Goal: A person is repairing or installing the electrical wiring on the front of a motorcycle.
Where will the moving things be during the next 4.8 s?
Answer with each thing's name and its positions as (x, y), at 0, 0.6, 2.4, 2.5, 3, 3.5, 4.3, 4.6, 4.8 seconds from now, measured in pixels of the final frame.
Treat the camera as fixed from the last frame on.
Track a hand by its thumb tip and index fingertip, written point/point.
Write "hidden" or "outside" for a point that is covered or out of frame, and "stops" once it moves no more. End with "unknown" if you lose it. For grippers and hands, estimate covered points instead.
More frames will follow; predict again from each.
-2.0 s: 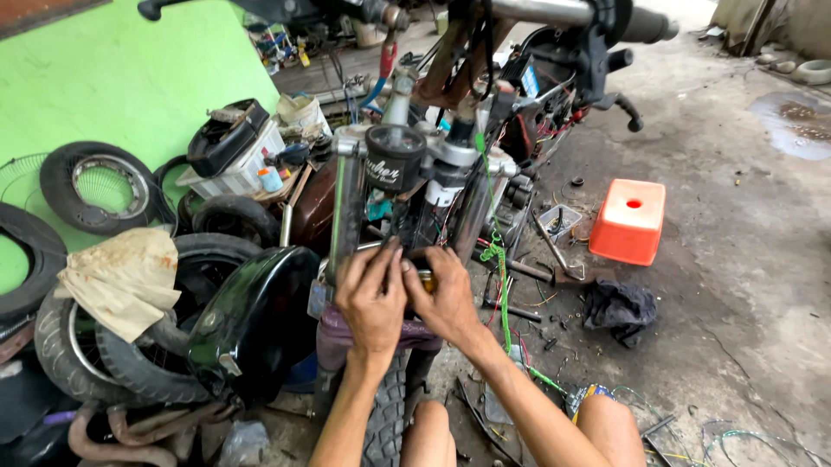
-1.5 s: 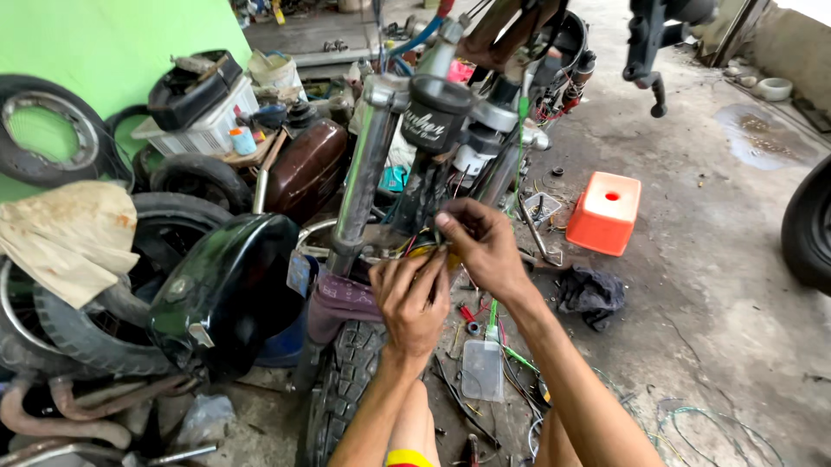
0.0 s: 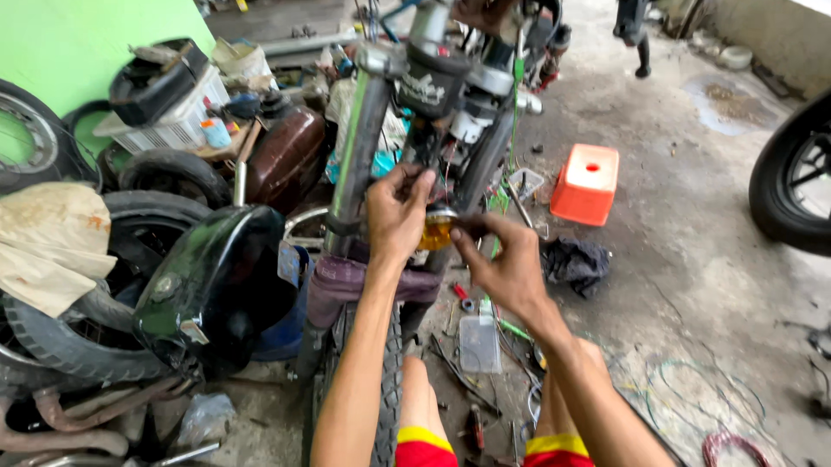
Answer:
bundle of multicolored harness wires: (422, 171) (446, 160) (439, 204) (433, 196) (400, 203) (410, 204) (396, 194) (403, 202) (419, 199)
left hand: (428, 174)/(433, 179) (451, 165)/(446, 165) (443, 210)/(440, 201) (432, 230)/(430, 211) (383, 235)/(385, 220) (400, 265)/(400, 258) (355, 259)/(349, 257) (359, 258)/(355, 253) (363, 261)/(360, 255)

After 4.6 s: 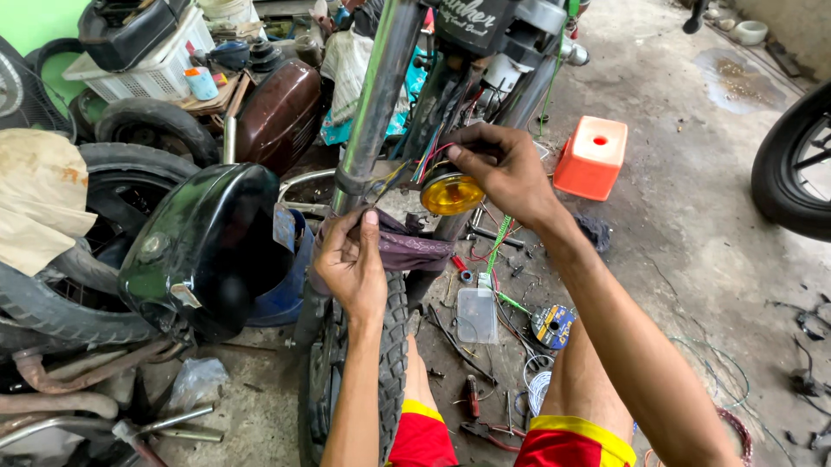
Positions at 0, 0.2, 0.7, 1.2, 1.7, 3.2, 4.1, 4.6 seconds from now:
bundle of multicolored harness wires: (418, 158) (431, 156) (436, 170) (444, 179) (451, 179) (472, 168) (464, 169) (458, 165)
left hand: (368, 217)/(363, 212) (372, 221)/(369, 215) (422, 241)/(423, 233) (459, 249)/(461, 241) (482, 247)/(484, 240) (443, 254)/(443, 234) (473, 222)/(511, 215) (466, 215)/(504, 210)
right hand: (451, 154)/(446, 144) (466, 156)/(467, 140) (504, 191)/(497, 189) (497, 223)/(489, 202) (486, 222)/(482, 227) (509, 235)/(507, 243) (533, 229)/(513, 250) (497, 245)/(504, 248)

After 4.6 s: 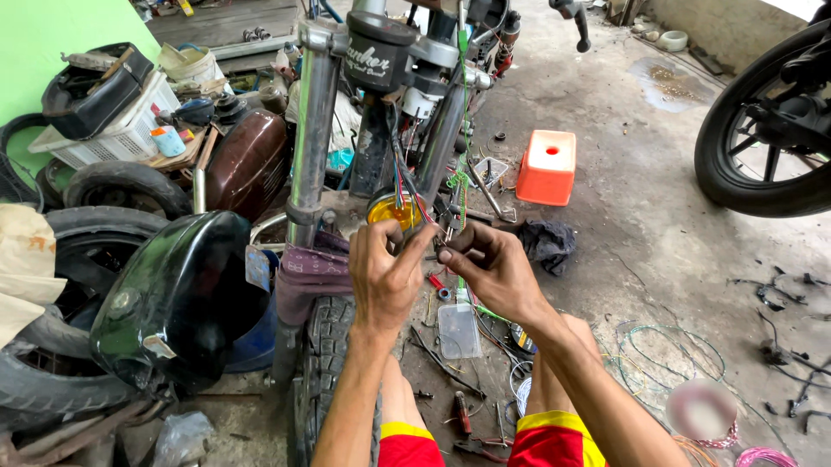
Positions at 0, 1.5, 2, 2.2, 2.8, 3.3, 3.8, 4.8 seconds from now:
bundle of multicolored harness wires: (406, 188) (311, 223) stops
clear plastic bag: hidden (576, 439) (576, 439) (576, 439) (557, 451) (554, 460) (583, 459) (583, 459)
left hand: (405, 232)/(436, 223) (408, 439)/(418, 440) (399, 408)/(395, 399) (416, 414)/(408, 406) (474, 419)/(471, 416) (480, 423)/(478, 420) (454, 426)/(453, 422) (495, 306)/(491, 303)
right hand: (437, 255)/(445, 258) (518, 366)/(523, 377) (515, 420)/(519, 433) (528, 425)/(531, 437) outside/(543, 466) (572, 431)/(567, 428) (588, 375)/(586, 374) (565, 327)/(568, 325)

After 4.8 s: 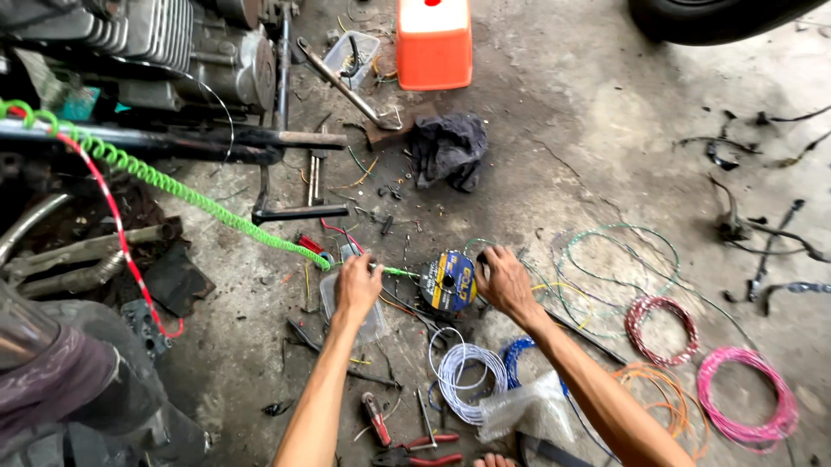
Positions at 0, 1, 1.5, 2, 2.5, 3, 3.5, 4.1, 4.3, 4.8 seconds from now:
orange plastic stool: (434, 42) (434, 42) (455, 22) (474, 21) stops
short green wire piece: hidden hidden hidden hidden hidden (370, 166) (418, 216) (243, 235) outside hidden
left hand: (380, 267)/(375, 262) (389, 149)/(378, 155) (455, 60)/(428, 39) (401, 95)/(399, 92) (381, 149)/(380, 151) (371, 175)/(368, 176) (400, 233)/(399, 234) (224, 345)/(224, 326) outside unknown
right hand: (479, 268)/(483, 263) (468, 214)/(475, 202) (464, 214)/(473, 204) (465, 213)/(473, 202) (469, 215)/(476, 205) (467, 214)/(475, 205) (473, 210)/(480, 212) (318, 205)/(349, 225) outside unknown

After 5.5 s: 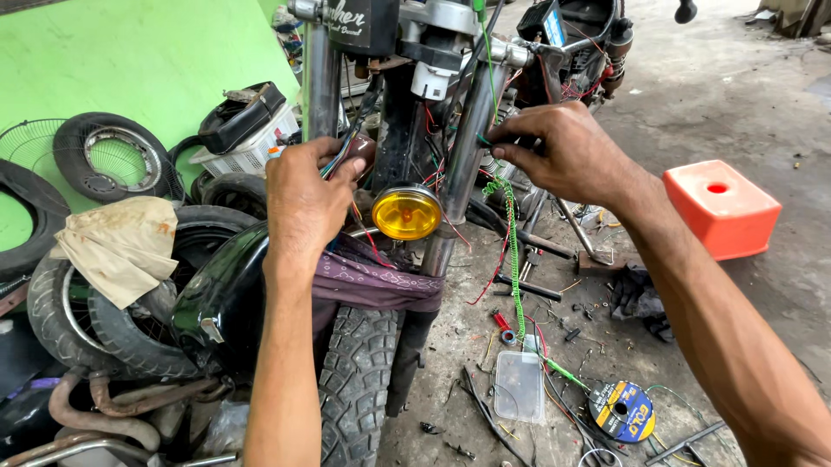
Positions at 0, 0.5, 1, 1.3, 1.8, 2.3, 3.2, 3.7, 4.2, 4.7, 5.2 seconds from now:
bundle of multicolored harness wires: (340, 158) (397, 177) (422, 148) (417, 157) (387, 149) (377, 152) (404, 149) (389, 147) (384, 149) (383, 151) (393, 158)
short green wire piece: (483, 140) (479, 153) (461, 179) (518, 131) hidden hidden hidden hidden hidden hidden (507, 136)
left hand: (362, 162)/(354, 150) (425, 181)/(404, 178) (459, 168)/(433, 176) (433, 150)/(427, 160) (427, 152)/(415, 142) (426, 152)/(416, 141) (415, 158)/(419, 150) (405, 155)/(409, 147) (402, 148)/(406, 160) (397, 148)/(403, 162) (412, 152)/(415, 143)
right hand: (492, 147)/(488, 148) (490, 167)/(487, 164) (466, 189)/(465, 187) (527, 137)/(517, 131) (477, 144)/(476, 137) (455, 161)/(463, 160) (476, 148)/(467, 152) (482, 148)/(473, 135) (465, 175)/(478, 167) (462, 167)/(466, 169) (474, 151)/(476, 153)

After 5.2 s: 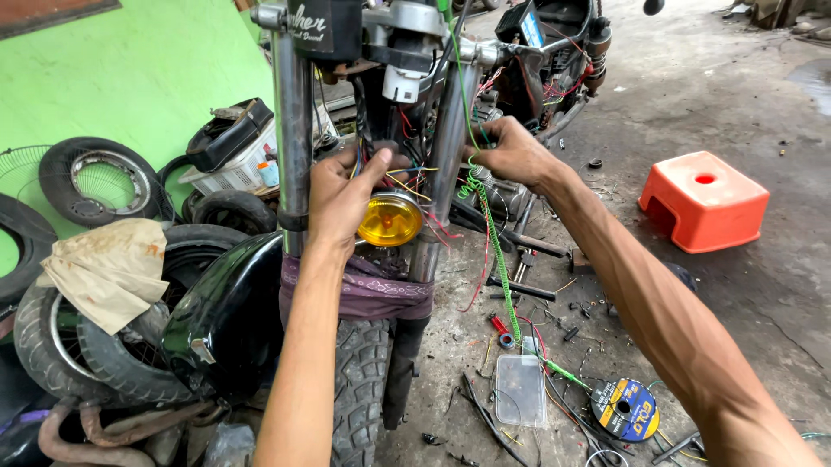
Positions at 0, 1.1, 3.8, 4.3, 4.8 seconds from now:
bundle of multicolored harness wires: (374, 162) (449, 180) (448, 250) stops
short green wire piece: (486, 134) (473, 155) hidden hidden (519, 435)
left hand: (389, 154)/(393, 145) (445, 184)/(452, 145) (395, 284)/(356, 292) (470, 421)/(489, 378) (450, 446)/(471, 438)
right hand: (454, 150)/(456, 152) (486, 174)/(466, 172) unknown

